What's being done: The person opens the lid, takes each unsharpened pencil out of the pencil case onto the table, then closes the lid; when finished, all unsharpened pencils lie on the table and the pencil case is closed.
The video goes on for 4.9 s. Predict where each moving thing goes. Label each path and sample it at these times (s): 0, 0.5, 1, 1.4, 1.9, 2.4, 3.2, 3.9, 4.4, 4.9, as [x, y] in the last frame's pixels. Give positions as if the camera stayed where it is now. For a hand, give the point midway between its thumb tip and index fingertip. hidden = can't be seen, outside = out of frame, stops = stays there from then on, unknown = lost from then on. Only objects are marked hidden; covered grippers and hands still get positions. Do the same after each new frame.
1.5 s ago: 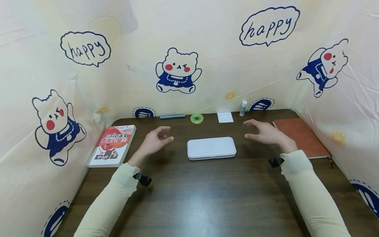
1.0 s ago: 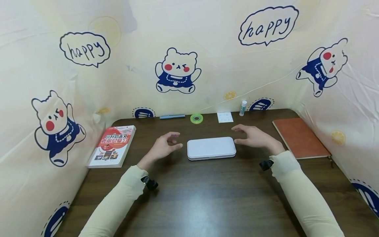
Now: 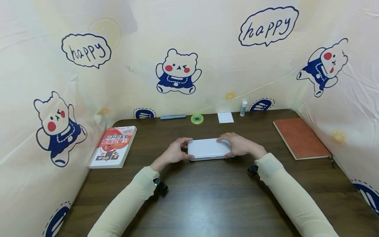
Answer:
left hand: [187, 148] [188, 147] [193, 147] [194, 147] [195, 147] [194, 147] [194, 147] [194, 146] [188, 145] [184, 147]
right hand: [214, 149] [213, 147] [210, 148] [208, 149] [208, 149] [208, 149] [208, 149] [209, 146] [210, 143] [213, 134]

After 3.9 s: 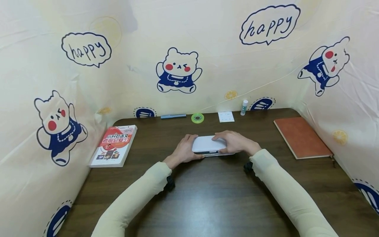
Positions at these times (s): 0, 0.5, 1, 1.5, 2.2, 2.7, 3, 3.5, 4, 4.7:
black unsharpened pencil: hidden hidden hidden hidden hidden hidden hidden [209, 142] [215, 139] [236, 135]
left hand: [195, 146] [189, 144] [185, 147] [186, 145] stops
right hand: [210, 145] [211, 142] [213, 133] [222, 128] [224, 139] [219, 142] [219, 143] [219, 143] [226, 139] [246, 134]

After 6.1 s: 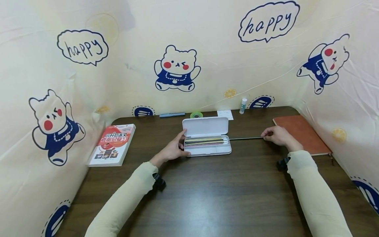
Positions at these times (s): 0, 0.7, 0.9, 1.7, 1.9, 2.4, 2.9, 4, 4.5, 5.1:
yellow unsharpened pencil: hidden hidden hidden hidden hidden [205, 141] [204, 141] [217, 138] [236, 135] [250, 137]
right hand: [258, 137] [253, 134] [247, 133] [222, 139] [218, 141] [214, 142] [214, 143] [228, 137] [245, 134] [260, 136]

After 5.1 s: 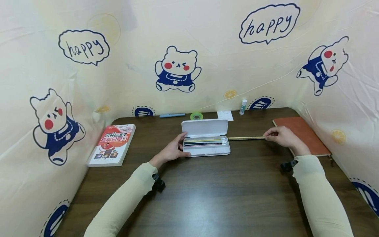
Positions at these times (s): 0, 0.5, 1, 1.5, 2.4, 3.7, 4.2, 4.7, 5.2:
dark green unsharpened pencil: hidden hidden hidden hidden hidden [206, 141] [214, 140] [231, 138] [245, 139]
right hand: [260, 137] [259, 140] [257, 140] [245, 136] [216, 142] [216, 142] [227, 138] [243, 137] [255, 139]

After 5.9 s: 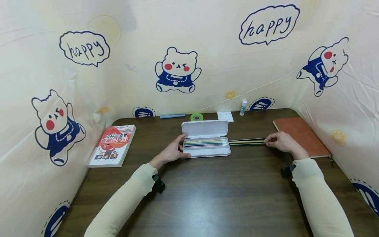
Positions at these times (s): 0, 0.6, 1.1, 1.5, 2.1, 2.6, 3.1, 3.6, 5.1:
red unsharpened pencil: hidden hidden hidden hidden hidden hidden [205, 145] [206, 145] [227, 139]
right hand: [261, 144] [258, 142] [249, 137] [233, 138] [219, 144] [216, 146] [215, 147] [215, 147] [236, 138]

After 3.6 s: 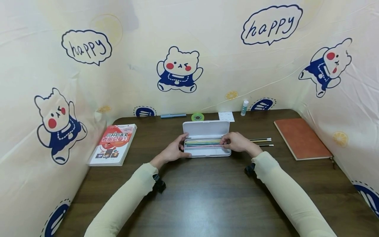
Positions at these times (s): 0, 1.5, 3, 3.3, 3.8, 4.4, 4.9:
red unsharpened pencil: [207, 145] [229, 139] [253, 147] stops
right hand: [216, 147] [237, 138] [263, 147] [264, 146] [263, 147] [261, 146] [254, 140]

